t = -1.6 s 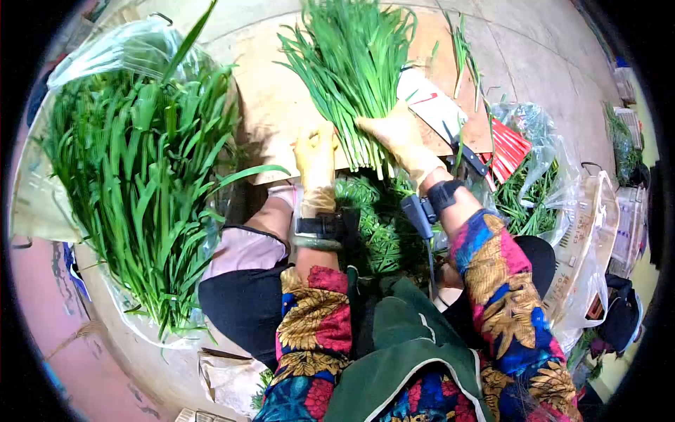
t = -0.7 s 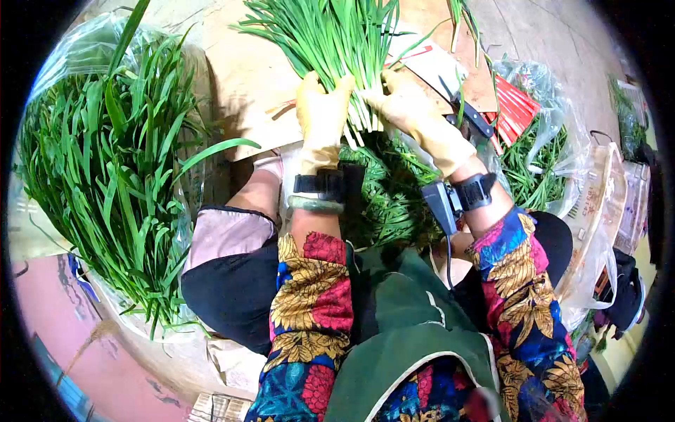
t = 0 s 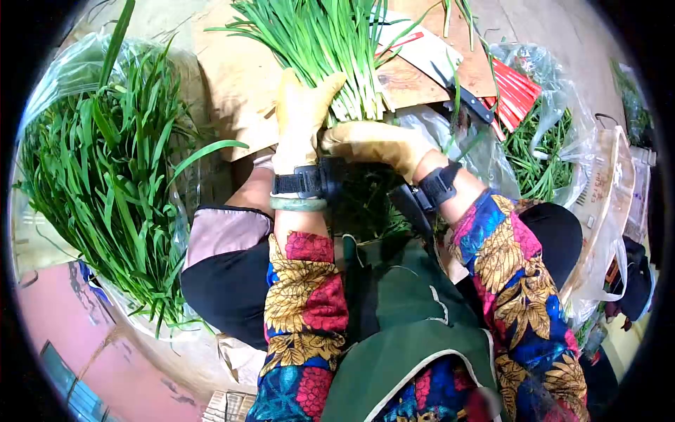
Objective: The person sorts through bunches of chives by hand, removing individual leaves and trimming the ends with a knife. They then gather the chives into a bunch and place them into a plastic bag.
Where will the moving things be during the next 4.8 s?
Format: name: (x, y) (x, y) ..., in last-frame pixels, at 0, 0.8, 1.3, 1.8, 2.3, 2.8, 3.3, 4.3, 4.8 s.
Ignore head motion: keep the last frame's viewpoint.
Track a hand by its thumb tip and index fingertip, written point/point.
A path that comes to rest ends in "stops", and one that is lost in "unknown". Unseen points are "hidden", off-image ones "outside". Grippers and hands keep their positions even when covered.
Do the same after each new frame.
bunch of trimmed chives: (325, 44) (319, 28) (317, 19) stops
thin chive stalk: (468, 19) (468, 19) (468, 19) (462, 2) (462, 6) (377, 90) (437, 101) (538, 100) hidden
thick chive stalk: (447, 13) (447, 13) (447, 13) outside outside (347, 70) (404, 108) (388, 120) (343, 116)
left hand: (340, 78)/(314, 72) (334, 77)/(303, 65) (315, 82)/(292, 81) (314, 83)/(291, 83) (357, 66)/(330, 49) (421, 119)/(415, 83) (443, 131)/(442, 92) (413, 125)/(414, 89) (370, 131)/(374, 98)
right hand: (344, 162)/(329, 156) (415, 128)/(421, 141) (448, 12)/(469, 30) (464, 39)/(469, 39) (471, 47)/(474, 50) (458, 168)/(463, 159) (477, 176)/(476, 179) (565, 180)/(559, 181) (630, 307)/(635, 301)

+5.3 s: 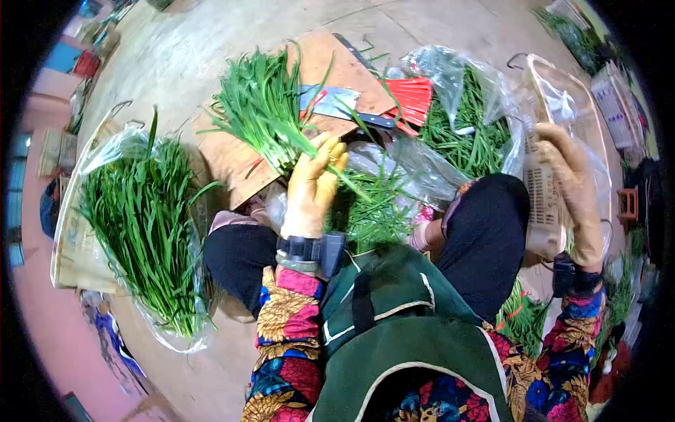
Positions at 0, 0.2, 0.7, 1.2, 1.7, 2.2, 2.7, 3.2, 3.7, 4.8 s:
thick chive stalk: (311, 151) (305, 131) (229, 113) (258, 108) hidden hidden hidden hidden hidden hidden
left hand: (331, 157)/(327, 135) (326, 137)/(328, 120) (216, 83)/(217, 83) (278, 130)/(237, 139) (292, 127)/(246, 125) (289, 127)/(251, 126) stops
right hand: (541, 153)/(536, 136) (366, 185)/(367, 176) (279, 162)/(288, 167) (270, 123)/(281, 127) (255, 96)/(267, 89) (250, 79)/(254, 80) (270, 1)/outside (261, 103)/(265, 97) (259, 104)/(262, 91) (265, 99)/(270, 94)

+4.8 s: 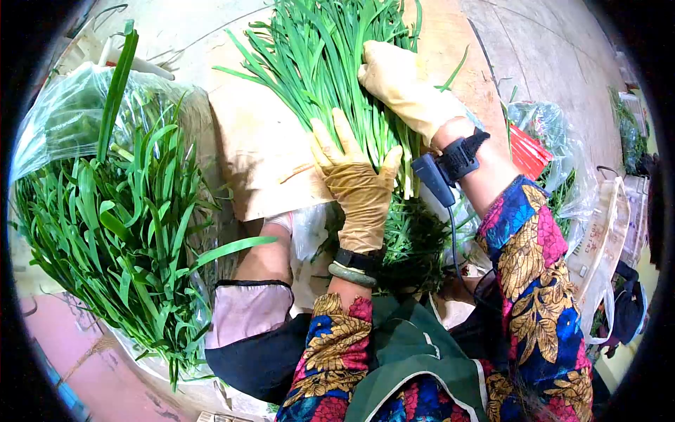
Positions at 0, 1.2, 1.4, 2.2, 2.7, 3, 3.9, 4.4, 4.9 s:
left hand: (402, 151)/(335, 114) (399, 150)/(324, 114) (390, 138)/(344, 106) (368, 125)/(357, 103) (370, 126)/(356, 103) (367, 123)/(352, 103) (362, 114)/(352, 104) (362, 115)/(352, 104) (370, 121)/(341, 99)
right hand: (361, 66)/(371, 60) (379, 69)/(388, 62) (377, 87)/(384, 86) (413, 76)/(400, 85) (388, 105)/(387, 116) (375, 99)/(378, 110) (385, 144)/(388, 144) (424, 113)/(419, 115) (394, 124)/(386, 106)

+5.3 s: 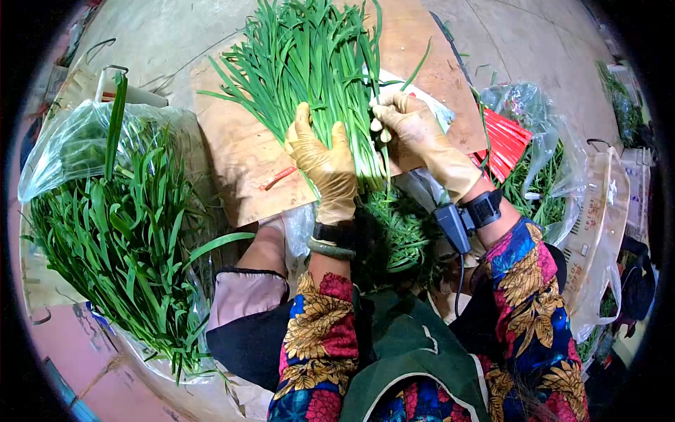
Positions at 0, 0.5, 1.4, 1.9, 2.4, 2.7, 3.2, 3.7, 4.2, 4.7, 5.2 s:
bunch of trimmed chives: (320, 84) (320, 84) (320, 84) (320, 84) (320, 84) (320, 84) (299, 91) (306, 119) stops
small chive sprig: (374, 90) (490, 104) (603, 357) hidden hidden hidden hidden hidden hidden hidden hidden
red tie strip: (281, 177) (281, 177) (281, 177) (333, 157) (416, 131) (406, 110) (373, 120) (374, 117) (368, 121) (371, 118) (358, 133)
left hand: (341, 128)/(305, 106) (316, 153)/(298, 136) (318, 186)/(317, 177) (330, 271)/(332, 253) (295, 206)/(294, 197) (297, 164)/(305, 172) (338, 155)/(293, 151) (279, 174)/(284, 176) (273, 178)/(275, 178) (268, 178)/(268, 179) (262, 151)/(266, 153)
right hand: (373, 108)/(373, 111) (500, 114)/(498, 121) (605, 362)/(608, 359) (597, 329)/(597, 319) (561, 287)/(547, 276) (395, 148)/(391, 161) (340, 162)/(332, 143) (391, 105)/(389, 117) (381, 98)/(378, 108) (373, 107)/(370, 113) (358, 118)/(354, 124)

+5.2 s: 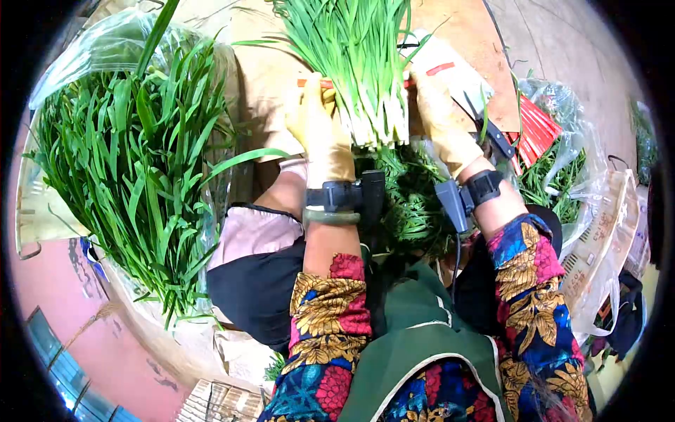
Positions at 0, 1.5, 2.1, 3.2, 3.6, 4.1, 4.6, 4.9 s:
bunch of trimmed chives: (356, 58) (312, 66) (318, 92) stops
red tie strip: (409, 81) (424, 113) stops
handful of untrimmed chives: hidden hidden (104, 257) (98, 242) (103, 232) (105, 253) (114, 245) (113, 251)
left hand: (308, 80)/(311, 83) (354, 102)/(287, 96) (203, 323)/(157, 309) (134, 273)/(130, 268) (143, 272)/(125, 255) (148, 291)/(126, 257) (145, 271)/(132, 255) (141, 276)/(130, 260)
right hand: (409, 70)/(402, 76) (434, 104)/(434, 117) (227, 370)/(222, 335) (209, 349)/(206, 338) (215, 340)/(209, 329) (212, 342)/(210, 334) (216, 338)/(213, 329) (219, 338)/(215, 331)

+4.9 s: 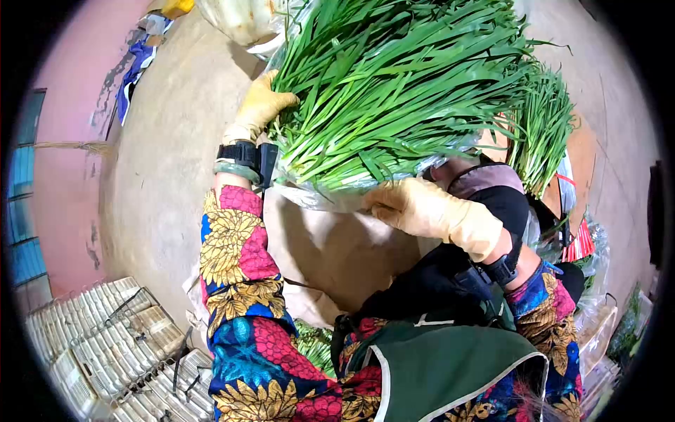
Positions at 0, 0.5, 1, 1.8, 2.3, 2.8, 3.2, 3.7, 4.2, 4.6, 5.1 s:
handful of untrimmed chives: (316, 47) (325, 51) (298, 50) (361, 86) (378, 107) (397, 106) (403, 110) (407, 107) (413, 112) (404, 110) (403, 92)
left hand: (296, 97)/(291, 77) (309, 107)/(305, 87) (284, 91)/(283, 80) (363, 162)/(326, 103) (402, 194)/(323, 112) (394, 173)/(360, 132) (396, 174)/(357, 134) (393, 172)/(369, 137) (402, 204)/(386, 168) (364, 146)/(357, 147) (343, 147)/(345, 129)
right hand: (377, 217)/(369, 208) (376, 214)/(372, 208) (377, 215)/(372, 207) (352, 142)/(328, 139) (386, 135)/(357, 133) (386, 155)/(375, 167) (396, 153)/(379, 163) (387, 148)/(370, 165) (394, 146)/(371, 151) (387, 148)/(366, 160) (377, 141)/(361, 143)

